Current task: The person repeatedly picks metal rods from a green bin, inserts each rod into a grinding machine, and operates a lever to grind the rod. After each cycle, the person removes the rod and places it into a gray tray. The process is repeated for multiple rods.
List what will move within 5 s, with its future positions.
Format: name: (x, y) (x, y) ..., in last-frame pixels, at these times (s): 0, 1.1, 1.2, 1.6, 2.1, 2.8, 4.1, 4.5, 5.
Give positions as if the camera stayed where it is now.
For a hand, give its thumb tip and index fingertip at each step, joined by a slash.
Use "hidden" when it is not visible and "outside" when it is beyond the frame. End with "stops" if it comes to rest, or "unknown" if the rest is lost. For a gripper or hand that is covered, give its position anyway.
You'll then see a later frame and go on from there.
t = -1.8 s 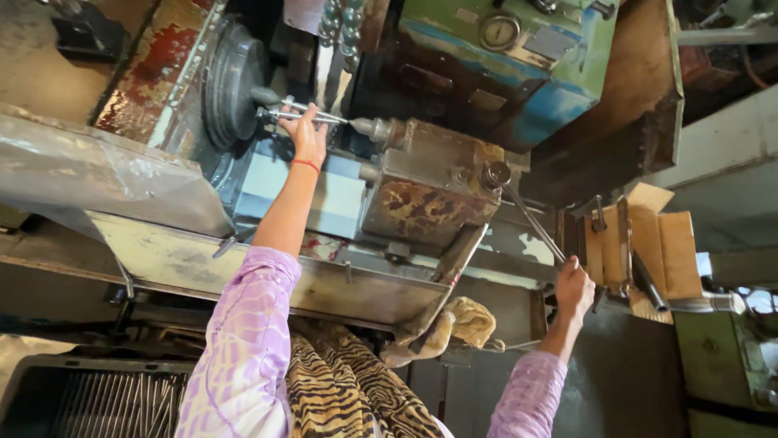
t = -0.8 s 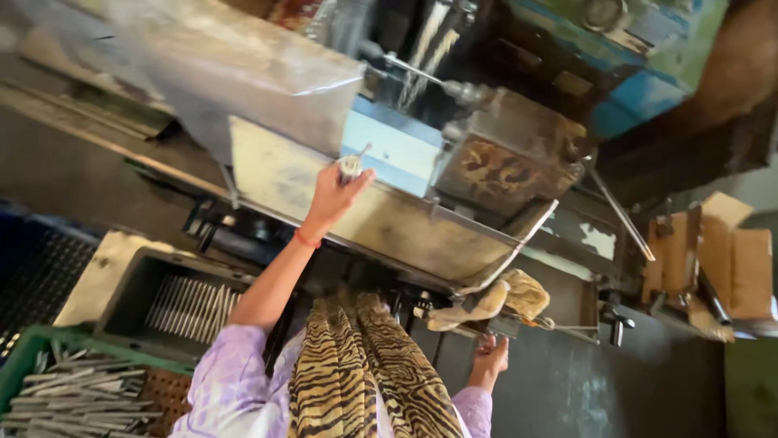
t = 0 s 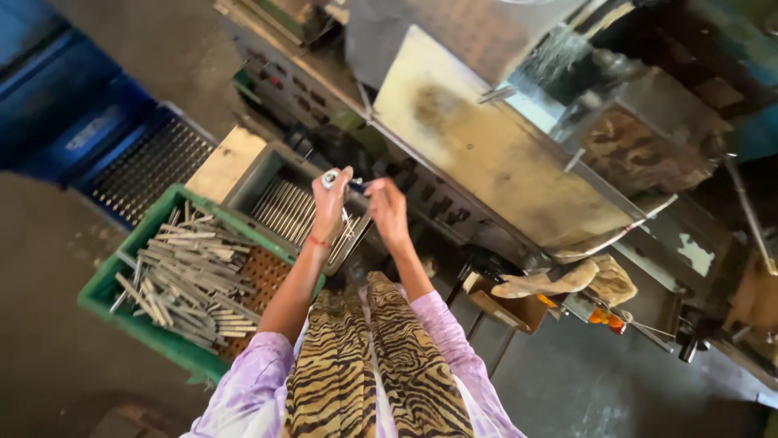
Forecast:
ring-shaped metal clamp with screw: (333, 180) (407, 176) (432, 203) (442, 246) (423, 227) (421, 228) (400, 237) (388, 249) (363, 223)
steel rod: (339, 204) (297, 201) (303, 207) hidden hidden hidden hidden hidden hidden
steel rod: hidden hidden hidden hidden hidden hidden hidden (256, 286) (349, 259)
left hand: (352, 171)/(344, 192) (305, 191)/(300, 190) (307, 197)/(301, 196) (317, 202)/(317, 194) (332, 210)/(319, 182) (283, 187)/(285, 191) (256, 311)/(258, 286) (267, 283)/(264, 277) (360, 234)/(363, 215)
right hand: (372, 181)/(365, 193) (428, 191)/(430, 187) (449, 220)/(451, 218) (459, 259)/(460, 257) (438, 238)/(439, 234) (434, 238)/(435, 236) (415, 248)/(417, 243) (403, 258)/(406, 252) (388, 237)/(386, 229)

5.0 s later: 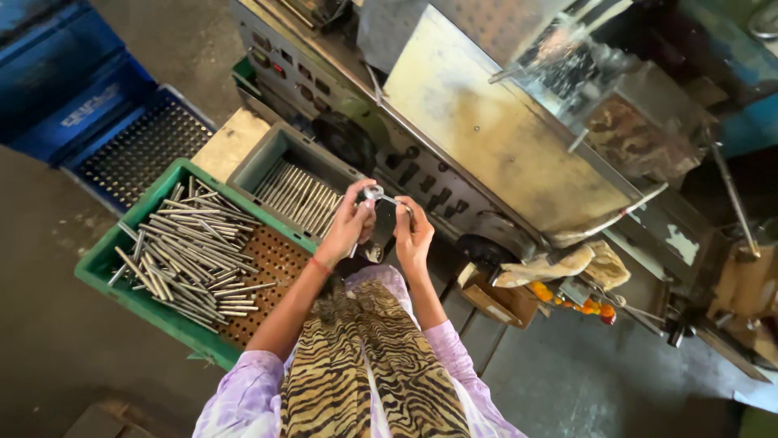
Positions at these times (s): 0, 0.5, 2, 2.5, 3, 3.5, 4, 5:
long steel machine lever: (733, 195) (733, 195) (733, 195) (733, 195) (745, 180) (730, 193) (727, 192) (733, 188)
ring-shaped metal clamp with screw: (374, 193) (389, 216) (450, 200) (508, 158) (584, 34) (578, 19) (570, 19) outside
ring-shaped metal clamp with screw: hidden hidden hidden hidden hidden (570, 0) (570, 0) (601, 2)
steel rod: hidden hidden hidden hidden hidden (586, 19) (586, 19) (608, 26)
steel rod: (360, 229) (374, 220) (432, 214) (487, 169) (575, 72) (578, 50) (572, 51) (593, 26)
left hand: (372, 204)/(374, 186) (393, 230)/(393, 210) (458, 212)/(456, 202) (514, 170)/(512, 163) (610, 34)/(593, 28) (599, 12)/(592, 7) (588, 11)/(579, 5) (615, 14)/outside
right hand: (399, 208)/(398, 200) (421, 213)/(407, 228) (473, 238)/(487, 255) (530, 193)/(528, 216) (772, 183)/(772, 197) outside/(758, 230) (775, 213)/(753, 235) outside/(765, 232)

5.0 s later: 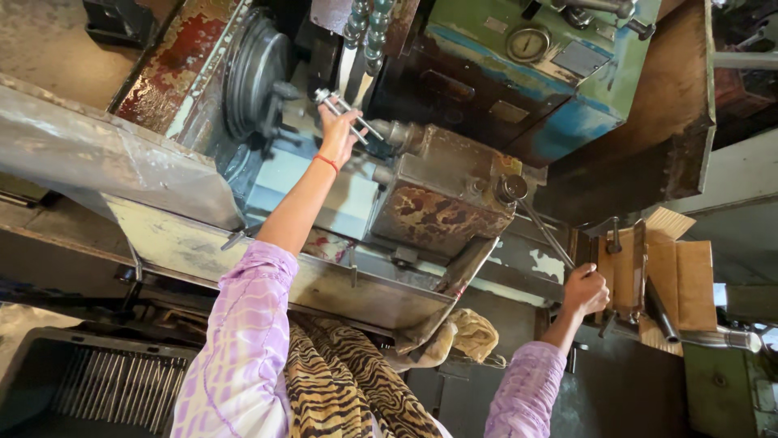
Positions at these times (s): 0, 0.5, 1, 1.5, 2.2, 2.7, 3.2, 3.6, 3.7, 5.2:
ring-shaped metal clamp with screw: (323, 96) (315, 104) (297, 99) (300, 100) (280, 114) hidden hidden hidden hidden hidden
ring-shaped metal clamp with screw: (336, 99) (328, 105) (285, 106) (287, 106) (273, 183) (130, 321) (37, 420) outside outside (206, 420)
steel rod: (357, 118) (348, 128) (317, 116) (319, 115) (276, 194) (131, 329) (54, 412) outside outside (79, 393)
steel rod: (344, 120) (336, 127) (330, 113) (334, 113) (333, 119) (333, 119) (333, 119) hidden hidden hidden
left hand: (360, 104)/(337, 89) (345, 106)/(326, 96) (330, 97)/(304, 88) (330, 97)/(302, 87) (301, 186)/(290, 202) (156, 313)/(139, 315) (81, 378)/(76, 410) (26, 425)/outside (9, 419)/outside (91, 395)/(94, 383)
right hand: (596, 256)/(589, 272) (596, 255)/(588, 270) (589, 257)/(584, 274) (579, 275)/(578, 280) (462, 370)/(451, 366) (434, 364)/(422, 360) (87, 402)/(89, 414) (42, 408)/(46, 417) (28, 415)/(28, 419) (237, 427)/(244, 414)

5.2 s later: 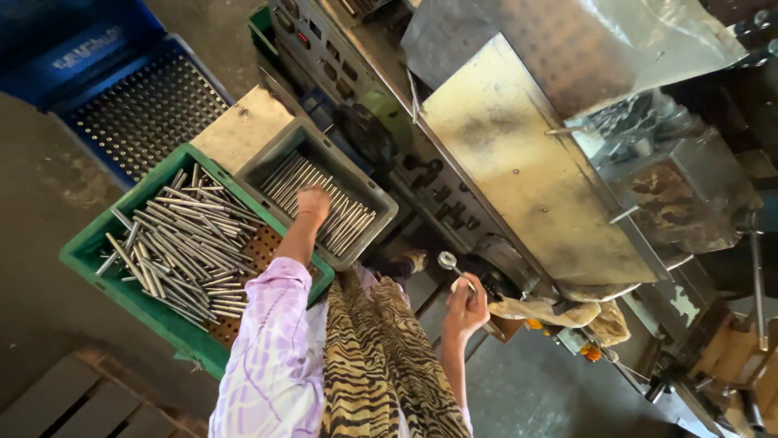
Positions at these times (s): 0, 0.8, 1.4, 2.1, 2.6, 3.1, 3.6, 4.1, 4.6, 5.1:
ring-shaped metal clamp with screw: (449, 262) (455, 266) (435, 257) (411, 255) (419, 243) (421, 288) (438, 258) (459, 283) (478, 284) (501, 256)
steel rod: hidden hidden hidden (332, 236) (395, 273) (407, 293) (404, 287) (444, 296) (451, 315) (486, 268)
left hand: (329, 196)/(326, 189) (325, 198)/(323, 179) (262, 285)/(265, 269) (330, 247)/(329, 242) (415, 256)/(422, 232) (425, 300)/(433, 283) (454, 272)/(447, 267) (478, 301)/(472, 290) (497, 301)/(490, 295) (516, 268)/(510, 264)
right hand: (462, 281)/(464, 274) (465, 285)/(468, 279) (447, 274)/(450, 268) (426, 271)/(430, 263) (442, 267)/(440, 256) (450, 275)/(433, 285) (455, 284)/(459, 276) (481, 318)/(474, 301) (497, 335)/(507, 340) (511, 300)/(514, 310)

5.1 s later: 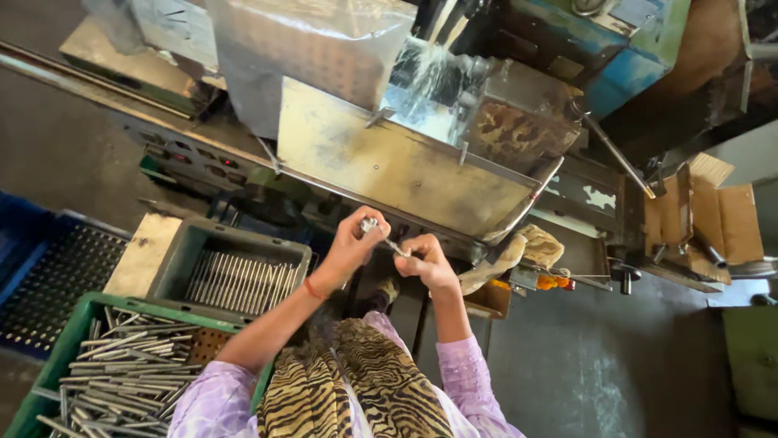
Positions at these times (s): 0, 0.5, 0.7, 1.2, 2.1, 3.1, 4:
long steel machine lever: (620, 156) (620, 156) (619, 146) (615, 150) (614, 141) (620, 127) (630, 119)
ring-shaped metal clamp with screw: hidden hidden hidden hidden (417, 34) (436, 29) (410, 38)
ring-shaped metal clamp with screw: (371, 225) (439, 98) (432, 59) (428, 49) (426, 46) (429, 31) (418, 31)
steel rod: (362, 241) (431, 126) (453, 78) (451, 64) (447, 63) (456, 37) (449, 34)
left hand: (384, 227)/(381, 227) (450, 99)/(447, 102) (456, 48)/(445, 54) (443, 41)/(436, 37) (441, 37)/(431, 29) (458, 35)/(438, 25) (439, 28)/(416, 26)
right hand: (400, 255)/(412, 264) (572, 147)/(577, 156) (641, 144)/(649, 154) (648, 155)/(643, 171) (649, 162)/(642, 176) (654, 156)/(645, 175) (648, 171)/(647, 187)

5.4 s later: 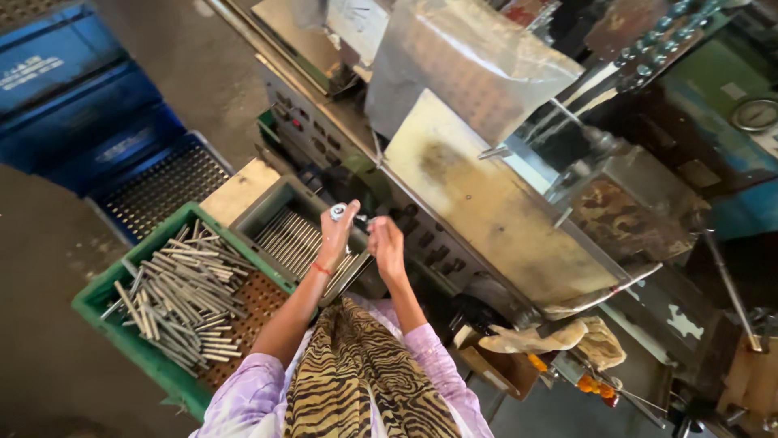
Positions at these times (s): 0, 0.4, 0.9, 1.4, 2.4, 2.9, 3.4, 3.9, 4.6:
ring-shaped metal clamp with screw: (340, 212) (324, 234) (324, 221) (428, 261) (410, 297) (400, 259) (400, 265) (402, 265) (416, 280)
steel rod: (343, 234) (321, 239) (321, 234) (279, 227) hidden hidden hidden hidden hidden
steel rod: hidden hidden hidden hidden hidden (354, 282) (386, 274) (367, 291) (388, 302)
left hand: (359, 202)/(352, 222) (342, 224)/(323, 241) (336, 219)/(337, 221) (302, 238)/(293, 226) (237, 320)/(232, 313) (366, 267)/(374, 239) (406, 279)/(405, 260) (414, 273)/(408, 272) (431, 297)/(428, 289)
right hand: (376, 214)/(367, 225) (355, 222)/(347, 231) (343, 217)/(347, 211) (437, 282)/(443, 277) (418, 315)/(423, 310) (417, 279)/(417, 272) (427, 286)/(421, 282) (420, 287)/(426, 289) (431, 319)/(432, 321)

